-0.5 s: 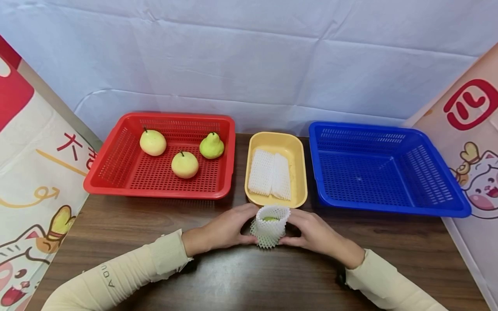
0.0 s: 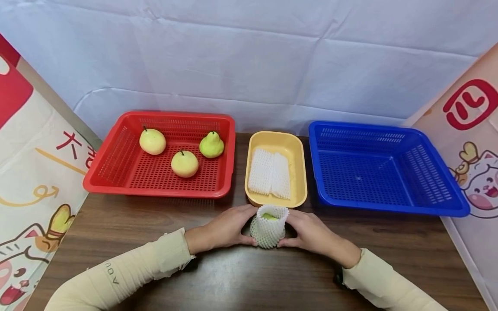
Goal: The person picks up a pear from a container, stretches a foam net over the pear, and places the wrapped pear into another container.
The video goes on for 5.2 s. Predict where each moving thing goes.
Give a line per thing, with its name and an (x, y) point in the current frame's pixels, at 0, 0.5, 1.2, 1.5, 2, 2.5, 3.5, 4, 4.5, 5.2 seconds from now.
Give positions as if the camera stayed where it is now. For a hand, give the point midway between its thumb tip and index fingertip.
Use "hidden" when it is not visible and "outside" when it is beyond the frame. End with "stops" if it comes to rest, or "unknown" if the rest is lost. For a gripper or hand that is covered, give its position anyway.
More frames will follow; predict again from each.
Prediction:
yellow-green pear: (268, 232) (268, 232) (267, 232) (268, 233) (266, 233) (268, 232) (266, 236) (267, 233) (270, 227) (272, 220)

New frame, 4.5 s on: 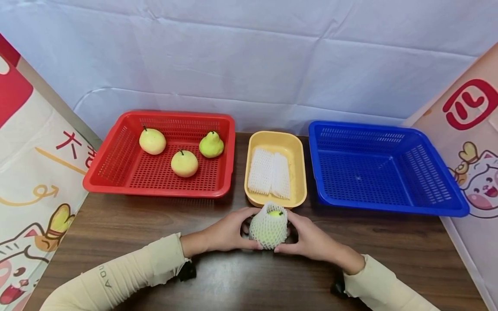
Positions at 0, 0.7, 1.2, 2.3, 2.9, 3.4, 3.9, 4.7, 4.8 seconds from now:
white foam net: (268, 227) (270, 220) (273, 218) (291, 192) (323, 165) (348, 137) (358, 122) (339, 154) (337, 155)
yellow-green pear: (269, 227) (271, 220) (273, 215) (294, 188) (327, 162) (351, 135) (360, 118) (339, 152) (337, 154)
left hand: (270, 228) (270, 224) (272, 219) (257, 196) (233, 188) stops
right hand: (278, 229) (280, 225) (281, 217) (302, 188) (332, 164) (357, 135) (365, 118) (344, 154) (343, 155)

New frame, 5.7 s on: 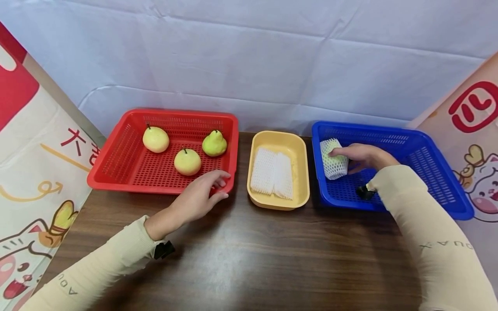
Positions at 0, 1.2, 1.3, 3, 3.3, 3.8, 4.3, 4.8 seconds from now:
left hand: (235, 185) (235, 186) (235, 186) (235, 186) (235, 186) (235, 186) (236, 186) (226, 167)
right hand: (337, 158) (340, 152) (343, 148) (331, 204) stops

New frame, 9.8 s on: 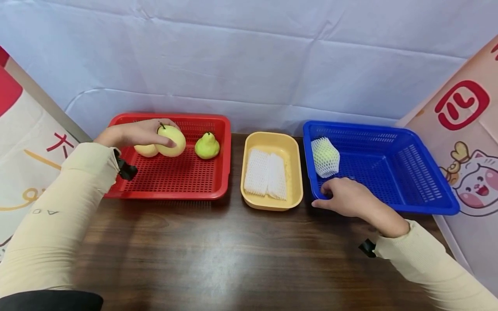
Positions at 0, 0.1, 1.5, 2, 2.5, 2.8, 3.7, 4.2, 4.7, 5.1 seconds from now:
round yellow pear: (170, 141) (169, 140) (166, 148) (191, 167) (217, 188) (228, 195) (254, 224) (259, 234) (263, 235) (265, 235)
left hand: (184, 139) (182, 138) (178, 148) (204, 167) (230, 189) (241, 197) (268, 226) (271, 237) (276, 238) (278, 237)

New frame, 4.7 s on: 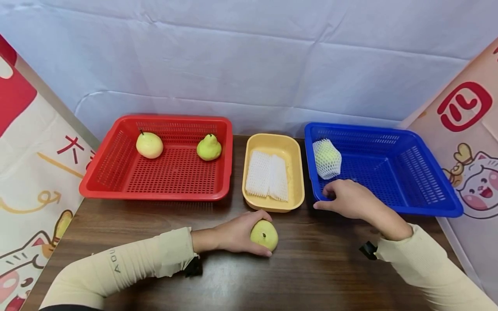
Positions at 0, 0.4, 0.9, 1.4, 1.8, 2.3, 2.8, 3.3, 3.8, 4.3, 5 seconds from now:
left hand: (277, 239) (279, 239) (279, 236) (279, 235) (276, 228) (266, 219) (267, 194) (275, 176) (284, 174) (280, 181) (279, 184)

